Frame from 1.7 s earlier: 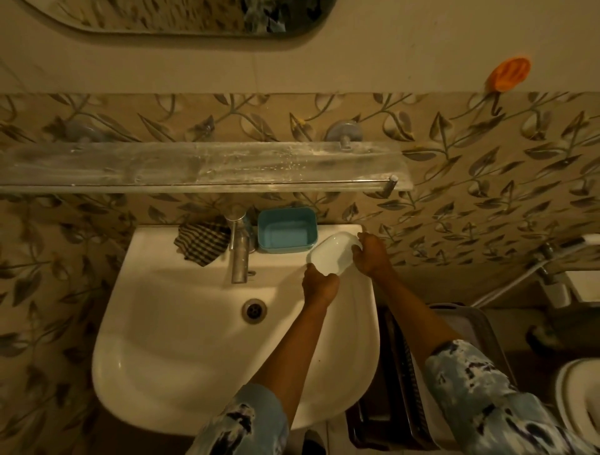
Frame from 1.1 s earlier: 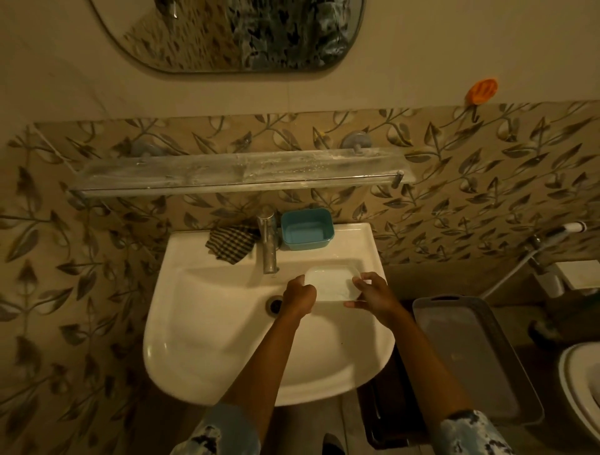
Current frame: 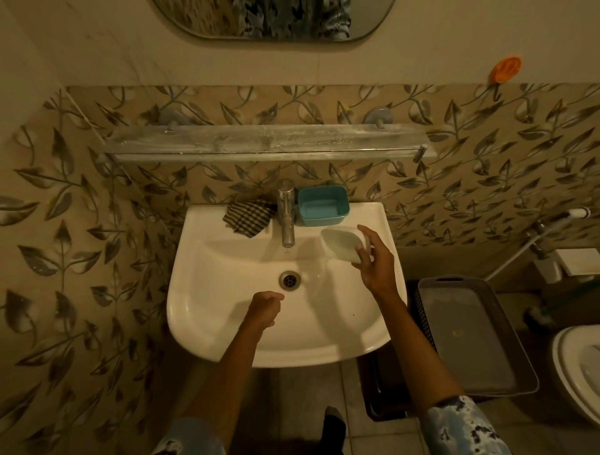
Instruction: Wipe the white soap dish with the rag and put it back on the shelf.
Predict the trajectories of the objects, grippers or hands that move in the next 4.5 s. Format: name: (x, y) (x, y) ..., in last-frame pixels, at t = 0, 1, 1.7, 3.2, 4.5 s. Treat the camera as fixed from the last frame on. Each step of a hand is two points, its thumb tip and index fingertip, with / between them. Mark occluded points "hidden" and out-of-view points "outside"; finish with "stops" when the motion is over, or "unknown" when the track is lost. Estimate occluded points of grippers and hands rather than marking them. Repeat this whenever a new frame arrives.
white soap dish: (343, 244) (338, 226) (335, 261) (336, 264) (341, 260)
checkered rag: (249, 217) (249, 217) (249, 217) (266, 226) (334, 301)
left hand: (274, 304)/(284, 297) (317, 218)/(314, 207) (323, 255)/(314, 243) (270, 230)/(262, 210) (338, 278)/(348, 282)
right hand: (357, 241)/(360, 226) (358, 236)/(354, 215) (352, 280)/(347, 253) (349, 249)/(325, 253) (348, 253)/(342, 238)

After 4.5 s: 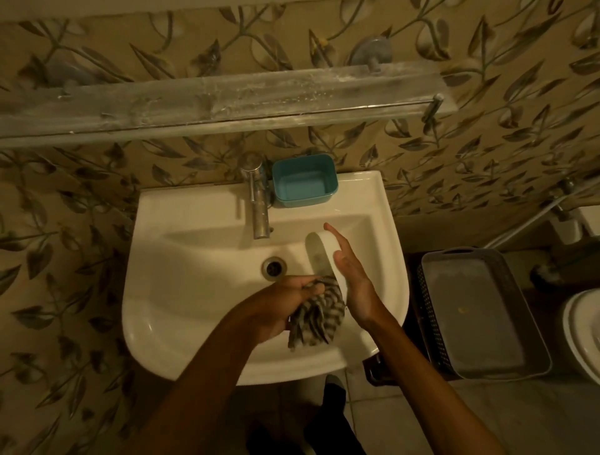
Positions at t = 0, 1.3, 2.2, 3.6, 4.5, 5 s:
white soap dish: (325, 260) (345, 304) (334, 292) (331, 295) (312, 260) (316, 275)
checkered rag: (317, 314) (334, 280) (319, 255) (300, 319) (307, 315) (315, 327)
left hand: (321, 286)/(335, 288) (326, 296)/(343, 283) (312, 256)/(306, 228) (297, 279)/(311, 283) (296, 282)/(296, 276) (292, 278)/(308, 278)
right hand: (334, 252)/(327, 228) (352, 274)/(328, 277) (335, 258)/(311, 264) (312, 247)/(323, 271) (335, 228)/(324, 226) (323, 235)/(308, 245)

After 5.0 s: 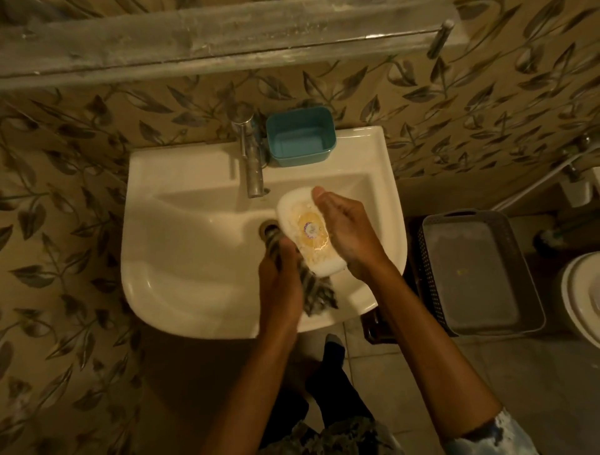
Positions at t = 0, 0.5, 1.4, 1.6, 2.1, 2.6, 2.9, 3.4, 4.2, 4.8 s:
white soap dish: (310, 231) (314, 255) (309, 222) (325, 273) (330, 206) (345, 246) (327, 259) (294, 242) (102, 23) (117, 12)
checkered rag: (307, 280) (282, 219) (318, 264) (287, 230) (311, 254) (221, 224) (206, 153) (207, 159) stops
left hand: (284, 233)/(302, 234) (295, 192)/(307, 212) (331, 274)/(329, 241) (331, 212)/(328, 181) (361, 247)/(360, 216) (205, 189)/(215, 195) (171, 124)/(184, 133) (223, 191)/(226, 179) (65, 42)/(27, 10) (98, 43)/outside
right hand: (317, 188)/(302, 200) (323, 202)/(330, 235) (336, 195)/(299, 206) (321, 216)/(293, 213) (355, 204)/(313, 206) (374, 215)/(336, 213) (350, 230)/(319, 225) (304, 210)/(280, 212) (132, 53)/outside (160, 50)/outside

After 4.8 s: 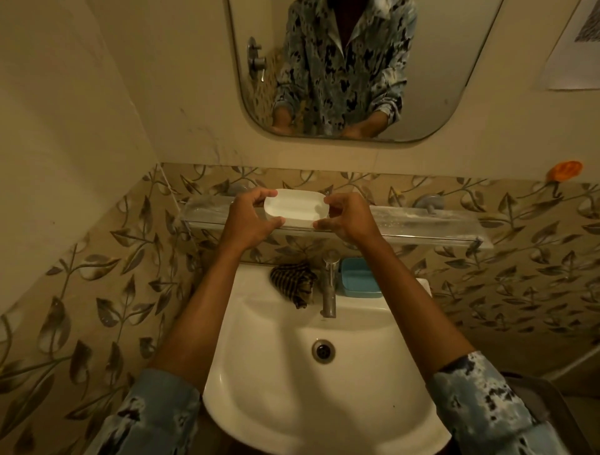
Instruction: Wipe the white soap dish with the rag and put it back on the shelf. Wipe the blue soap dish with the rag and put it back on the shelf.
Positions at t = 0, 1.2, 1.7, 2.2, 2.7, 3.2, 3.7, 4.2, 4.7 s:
blue soap dish: (362, 278) (362, 278) (385, 323) (382, 345) (386, 324) (400, 324) (385, 377) (395, 372) (406, 367)
checkered rag: (293, 282) (293, 282) (302, 287) (391, 311) (398, 359) (400, 368) (360, 327) (414, 363) (395, 349)
left hand: (283, 220)/(275, 192) (277, 310)/(280, 272) (291, 288)/(288, 283) (376, 326)/(384, 297) (392, 373)/(398, 331) (383, 384)/(406, 350) (346, 317)/(355, 301) (392, 358)/(395, 321) (372, 353)/(382, 313)
right hand: (312, 226)/(328, 201) (380, 301)/(372, 290) (396, 316)/(388, 325) (383, 328)/(374, 315) (433, 334)/(386, 327) (453, 310)/(401, 305) (376, 347)/(370, 342) (406, 350)/(391, 352) (426, 339)/(408, 365)

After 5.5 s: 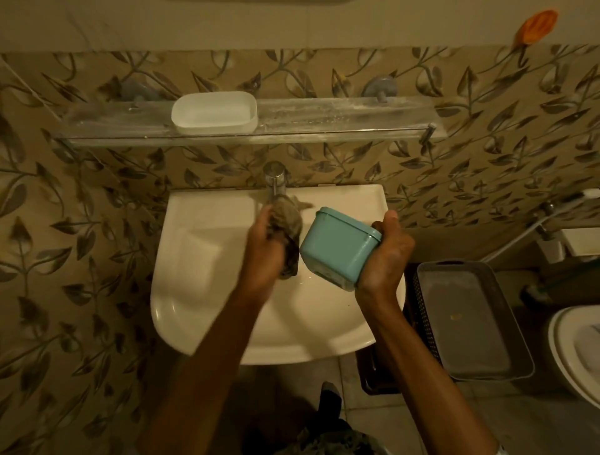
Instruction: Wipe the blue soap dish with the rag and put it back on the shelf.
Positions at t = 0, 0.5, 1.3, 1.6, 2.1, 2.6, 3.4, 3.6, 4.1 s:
blue soap dish: (339, 248) (313, 259) (300, 224) (334, 255) (338, 261) (310, 250) (299, 228) (337, 250) (340, 242)
checkered rag: (285, 233) (271, 227) (343, 249) (316, 231) (331, 231) (266, 238) (342, 249) (323, 223) (328, 210)
left hand: (284, 226)/(288, 201) (269, 241)/(268, 208) (325, 255)/(337, 218) (307, 249)/(305, 209) (318, 242)/(316, 203) (256, 221)/(263, 208) (331, 261)/(338, 218) (310, 235)/(313, 194) (307, 216)/(314, 180)
right hand: (389, 210)/(358, 242) (327, 216)/(323, 245) (370, 212)/(345, 238) (377, 216)/(353, 244) (373, 211)/(347, 235) (340, 237)/(333, 247) (343, 236)/(333, 244) (359, 222)/(341, 234) (365, 210)/(352, 224)

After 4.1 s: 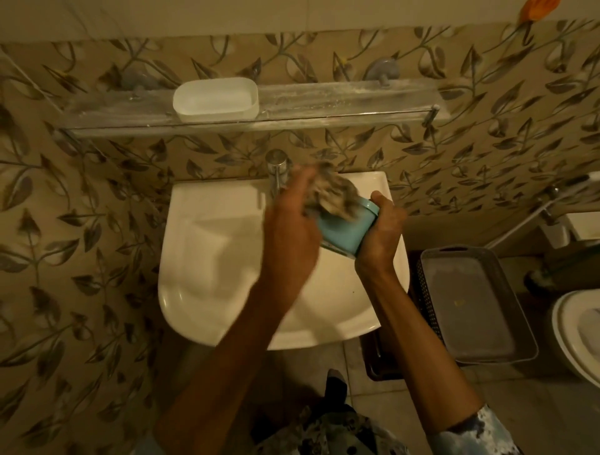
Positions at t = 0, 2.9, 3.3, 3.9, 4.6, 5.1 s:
blue soap dish: (344, 226) hidden (365, 227) (362, 247) (346, 270) (341, 264)
checkered rag: (332, 194) (383, 192) (360, 252) (290, 256) (286, 287) (338, 240)
left hand: (311, 200)/(317, 164) (359, 191)/(367, 161) (349, 269)/(347, 227) (289, 227)/(270, 215) (315, 262)/(303, 233) (334, 261)/(322, 223)

